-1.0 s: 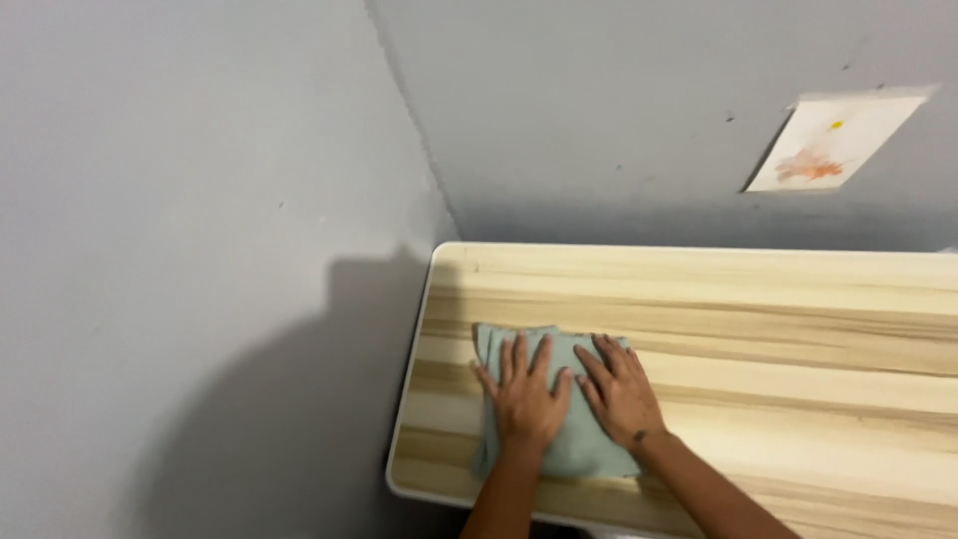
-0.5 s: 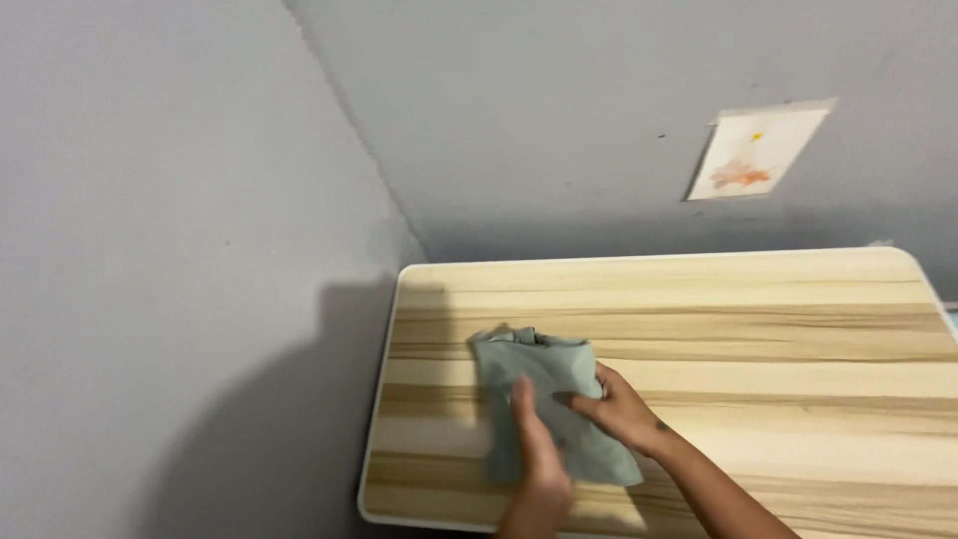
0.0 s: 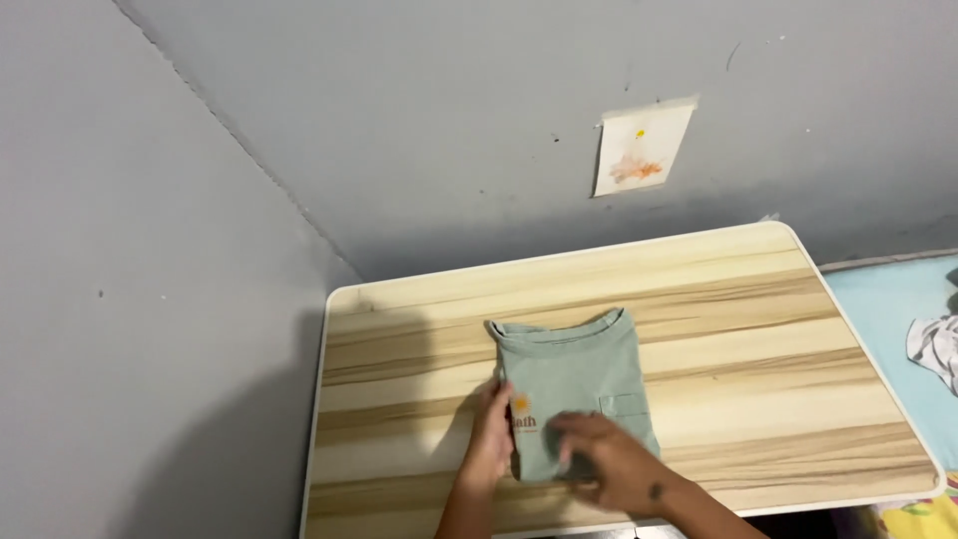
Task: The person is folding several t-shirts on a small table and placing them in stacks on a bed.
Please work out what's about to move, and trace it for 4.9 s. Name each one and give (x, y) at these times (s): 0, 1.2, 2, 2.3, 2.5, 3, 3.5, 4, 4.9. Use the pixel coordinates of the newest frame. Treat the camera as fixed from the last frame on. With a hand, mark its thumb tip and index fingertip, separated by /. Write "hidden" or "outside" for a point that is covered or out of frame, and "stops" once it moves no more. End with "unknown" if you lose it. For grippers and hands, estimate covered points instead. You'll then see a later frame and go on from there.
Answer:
folded sage green t-shirt: (575, 397) (574, 394) (567, 394) (567, 394) (567, 394) (574, 401) (588, 400) (778, 419) outside
left hand: (504, 375)/(519, 377) (501, 368)/(513, 387) (573, 376)/(560, 341) (560, 365)/(536, 331) (571, 396)/(535, 357) (567, 402)/(496, 377) (571, 402)/(549, 375) (737, 420)/(707, 355) outside
right hand: (587, 472)/(577, 450) (633, 361)/(626, 369) (580, 378)/(581, 340) (585, 363)/(592, 323) (576, 394)/(593, 347) (588, 414)/(635, 363) (607, 399)/(617, 383) (824, 430)/(811, 394) unknown

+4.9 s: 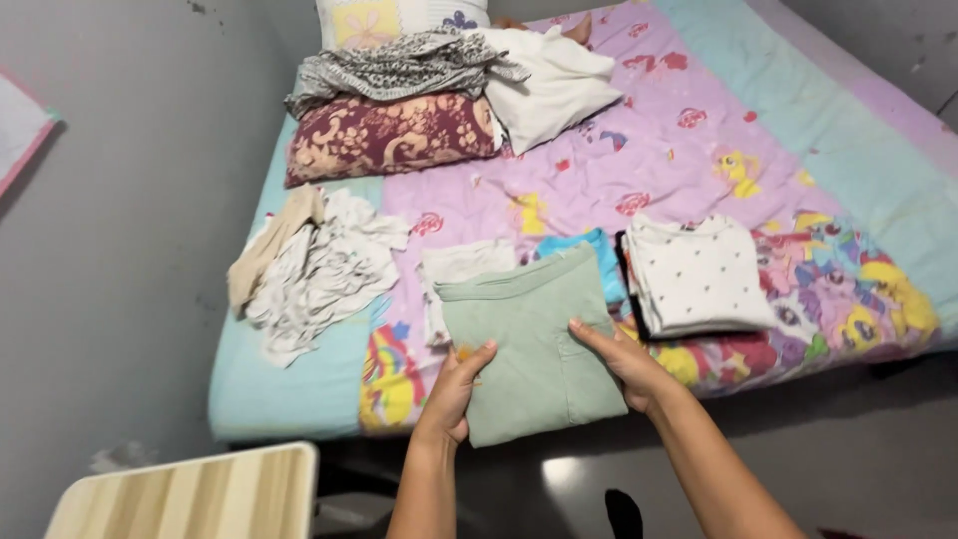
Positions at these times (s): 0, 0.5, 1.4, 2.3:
folded sage green t-shirt: (534, 349) (545, 294) (475, 302) (475, 308)
left hand: (493, 341)/(489, 322) (521, 300)/(507, 283) (441, 306)/(424, 286) (408, 282)/(398, 279)
right hand: (573, 322)/(567, 314) (572, 282)/(569, 273) (501, 311)/(518, 287) (486, 319)/(454, 296)

